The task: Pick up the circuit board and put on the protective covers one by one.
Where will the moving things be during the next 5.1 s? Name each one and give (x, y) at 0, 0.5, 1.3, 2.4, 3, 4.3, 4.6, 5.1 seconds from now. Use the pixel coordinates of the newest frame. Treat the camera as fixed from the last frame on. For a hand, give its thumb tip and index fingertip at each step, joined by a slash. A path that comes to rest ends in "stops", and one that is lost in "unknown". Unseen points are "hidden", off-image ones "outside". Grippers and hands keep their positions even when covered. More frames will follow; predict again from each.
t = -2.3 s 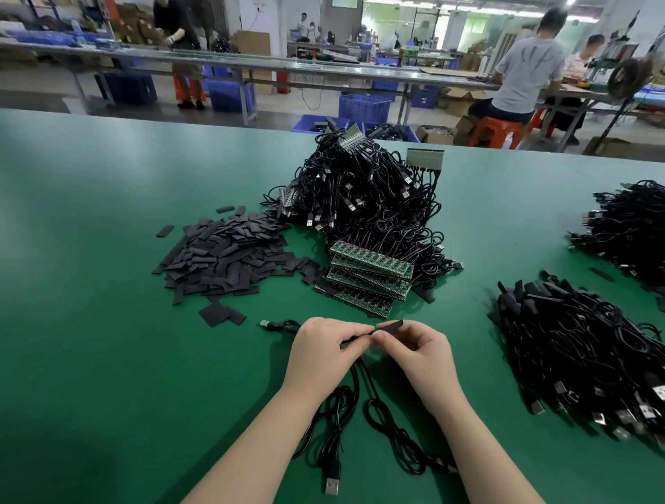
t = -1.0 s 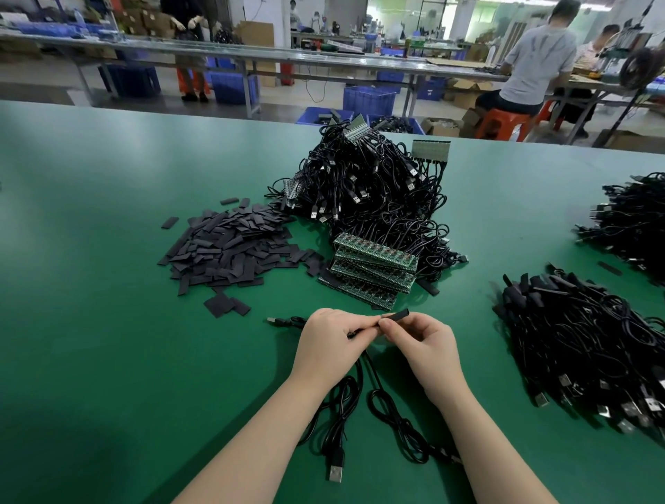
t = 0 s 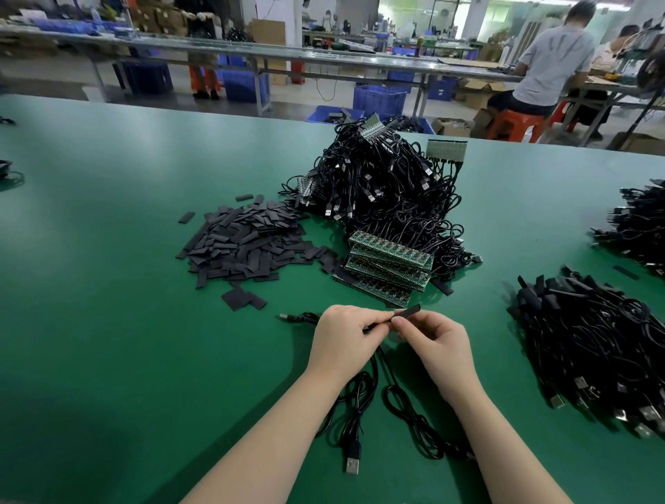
black USB cable with small circuit board: (314, 319) (315, 319) (313, 319) (314, 318) (313, 320) (312, 320) (375, 324) (466, 307)
black protective cover sleeve: (408, 312) (411, 311) (409, 314) (407, 320) (401, 312) (407, 310) (425, 309) (548, 277)
left hand: (390, 322)/(396, 310) (392, 321)/(400, 311) (390, 320)/(398, 315) (387, 326)/(395, 315) (391, 322)/(391, 305) (389, 314)/(391, 305) (398, 324)/(394, 302) (390, 308)/(379, 278)
right hand: (392, 319)/(392, 318) (393, 316)/(396, 328) (395, 315)/(395, 311) (393, 323)/(394, 315) (414, 306)/(399, 313) (401, 313)/(406, 286) (410, 307)/(407, 322) (494, 282)/(479, 284)

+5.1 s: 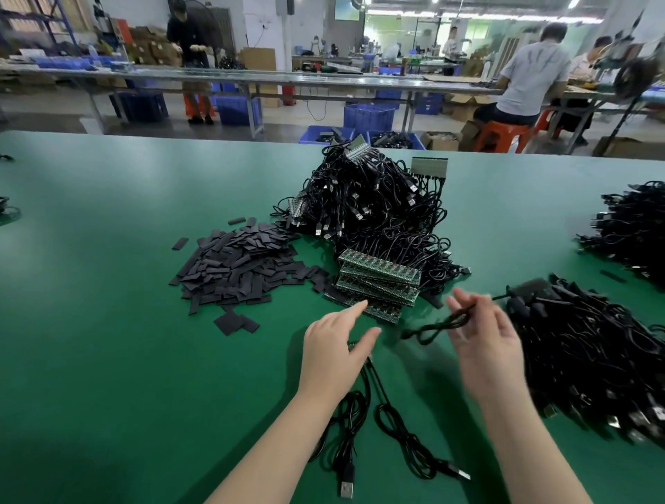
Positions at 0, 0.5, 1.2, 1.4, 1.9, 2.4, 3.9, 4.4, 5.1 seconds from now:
black USB cable with small circuit board: (452, 321) (557, 303) hidden hidden hidden hidden hidden hidden hidden
black USB cable with small circuit board: (404, 439) (404, 439) (405, 433) (405, 432) (395, 420) (393, 419) (287, 360) (288, 360) (281, 367)
black protective cover sleeve: hidden hidden hidden hidden hidden hidden hidden (273, 282) (372, 316)
black USB cable with small circuit board: (350, 430) (350, 430) (352, 427) (355, 424) (353, 412) (352, 412) (351, 425) stops
black USB cable with small circuit board: (331, 423) (331, 423) (317, 428) (319, 422) (324, 412) (323, 412) (325, 424) stops
left hand: (379, 325)/(367, 296) (363, 327)/(368, 308) (363, 362)/(359, 338) (362, 353)/(356, 332) (363, 334)/(356, 313) (365, 338)/(357, 317) (275, 276)/(277, 255) (274, 276)/(263, 283) (367, 322)/(380, 312)
right hand: (477, 296)/(463, 298) (576, 304)/(581, 316) (357, 351)/(360, 343) (361, 341)/(368, 340) (361, 325)/(365, 331) (364, 329)/(372, 338) (360, 345)/(369, 342) (360, 345)/(368, 345) (363, 346)/(369, 333)

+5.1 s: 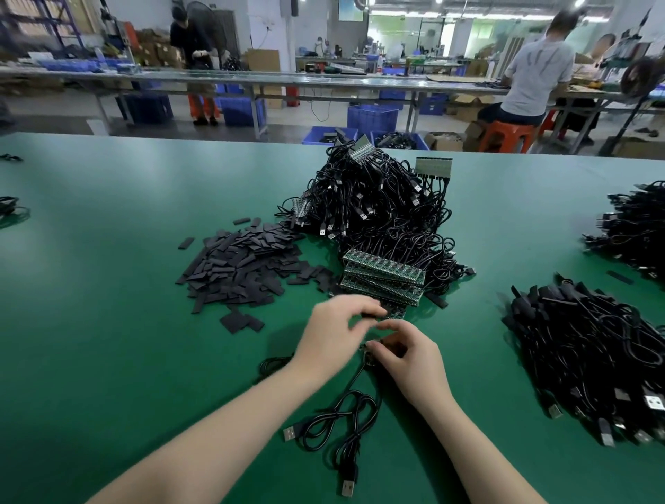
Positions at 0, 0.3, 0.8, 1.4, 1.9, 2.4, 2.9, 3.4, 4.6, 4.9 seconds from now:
black USB cable with small circuit board: (279, 365) (279, 365) (279, 365) (279, 365) (279, 365) (279, 365) (284, 356) (352, 278) (346, 296) (350, 300)
black protective cover sleeve: (376, 315) (388, 331) (379, 335) (374, 334) (381, 328) (384, 330) (391, 320) (391, 259) (405, 238) (408, 239)
left hand: (371, 321)/(384, 311) (381, 340)/(393, 327) (372, 336)/(385, 329) (374, 341)/(383, 322) (376, 338)/(383, 322) (376, 336)/(388, 328) (374, 352)/(379, 317) (369, 267)/(369, 258) (388, 246)/(394, 233) (389, 249)/(398, 237)
right hand: (367, 345)/(373, 332) (375, 345)/(374, 323) (379, 344)/(376, 321) (378, 334)/(381, 335) (384, 329)/(387, 339) (378, 331)/(381, 320) (380, 321)/(382, 321) (376, 256)/(380, 249) (399, 235)/(401, 228) (394, 241)/(402, 230)

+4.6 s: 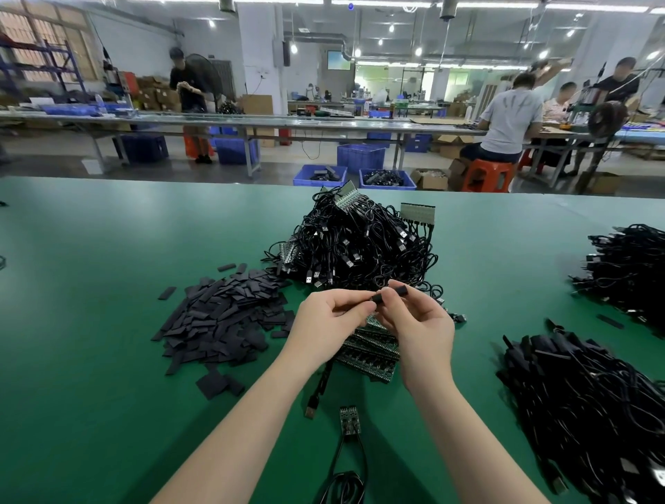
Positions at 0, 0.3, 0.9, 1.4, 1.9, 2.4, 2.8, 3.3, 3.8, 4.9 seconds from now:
black USB cable with small circuit board: (328, 366) (332, 372) (331, 375) (332, 374) (337, 367) (345, 371) (349, 358) (354, 367) (341, 368) (347, 382)
black protective cover sleeve: (391, 295) (393, 297) (396, 305) (399, 304) (397, 304) (397, 308) (396, 308) (394, 311) (399, 308) (381, 313)
left hand: (374, 304)/(379, 290) (374, 307)/(383, 295) (375, 311)/(383, 299) (381, 316)/(386, 300) (386, 320)/(393, 304) (383, 323)/(385, 298) (377, 312)/(376, 304) (375, 318)/(380, 316) (376, 310)/(385, 307) (372, 323)/(379, 317)
right hand: (384, 292)/(386, 285) (380, 299)/(387, 289) (385, 301)/(387, 292) (388, 304)/(389, 297) (385, 304)/(382, 301) (381, 309)/(378, 303) (387, 307)/(386, 296) (383, 321)/(381, 300) (379, 318)/(381, 300) (377, 317)/(384, 294)

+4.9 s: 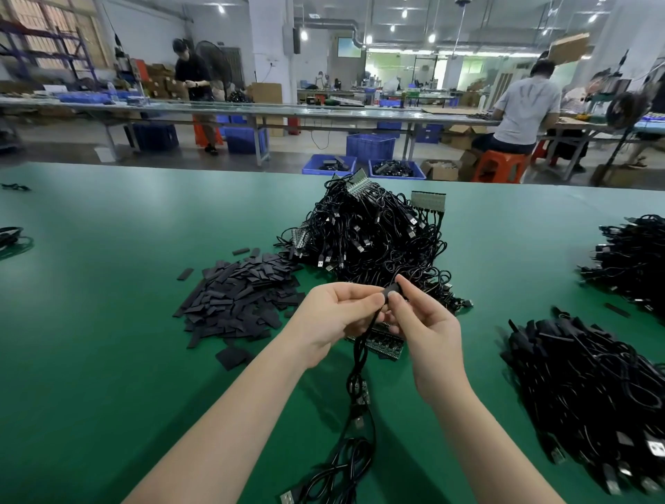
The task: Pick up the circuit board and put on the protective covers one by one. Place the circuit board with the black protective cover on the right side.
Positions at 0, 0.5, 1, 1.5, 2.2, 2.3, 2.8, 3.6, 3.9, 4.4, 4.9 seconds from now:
black USB cable with small circuit board: (361, 353) (362, 365) (364, 367) (416, 351) hidden hidden hidden hidden hidden hidden hidden
black protective cover sleeve: (393, 292) (396, 298) (398, 295) (433, 286) hidden hidden hidden hidden hidden hidden hidden
black USB cable with small circuit board: (357, 459) (357, 459) (357, 459) (357, 459) (359, 464) (362, 451) (365, 431) (366, 436) (368, 428) (369, 345) (314, 382)
black USB cable with small circuit board: (332, 468) (332, 468) (332, 468) (332, 468) (332, 468) (339, 452) (342, 432) (343, 434) (343, 432) stops
left hand: (384, 301)/(391, 295) (379, 301)/(393, 305) (383, 299)/(391, 313) (399, 309)/(407, 310) (375, 399)/(367, 366) (375, 379)/(372, 359) (367, 358)/(366, 345) (369, 359)/(367, 360) (370, 359)/(365, 342) (316, 322)/(319, 311) (259, 312)/(256, 305)
right hand: (389, 296)/(396, 274) (406, 296)/(392, 283) (408, 290)/(393, 284) (429, 290)/(409, 295) (595, 325)/(602, 323) (516, 314)/(513, 303) (370, 350)/(366, 351) (374, 354)/(374, 363) (400, 341)/(398, 346) (419, 288)/(421, 288) (368, 368)/(370, 372)

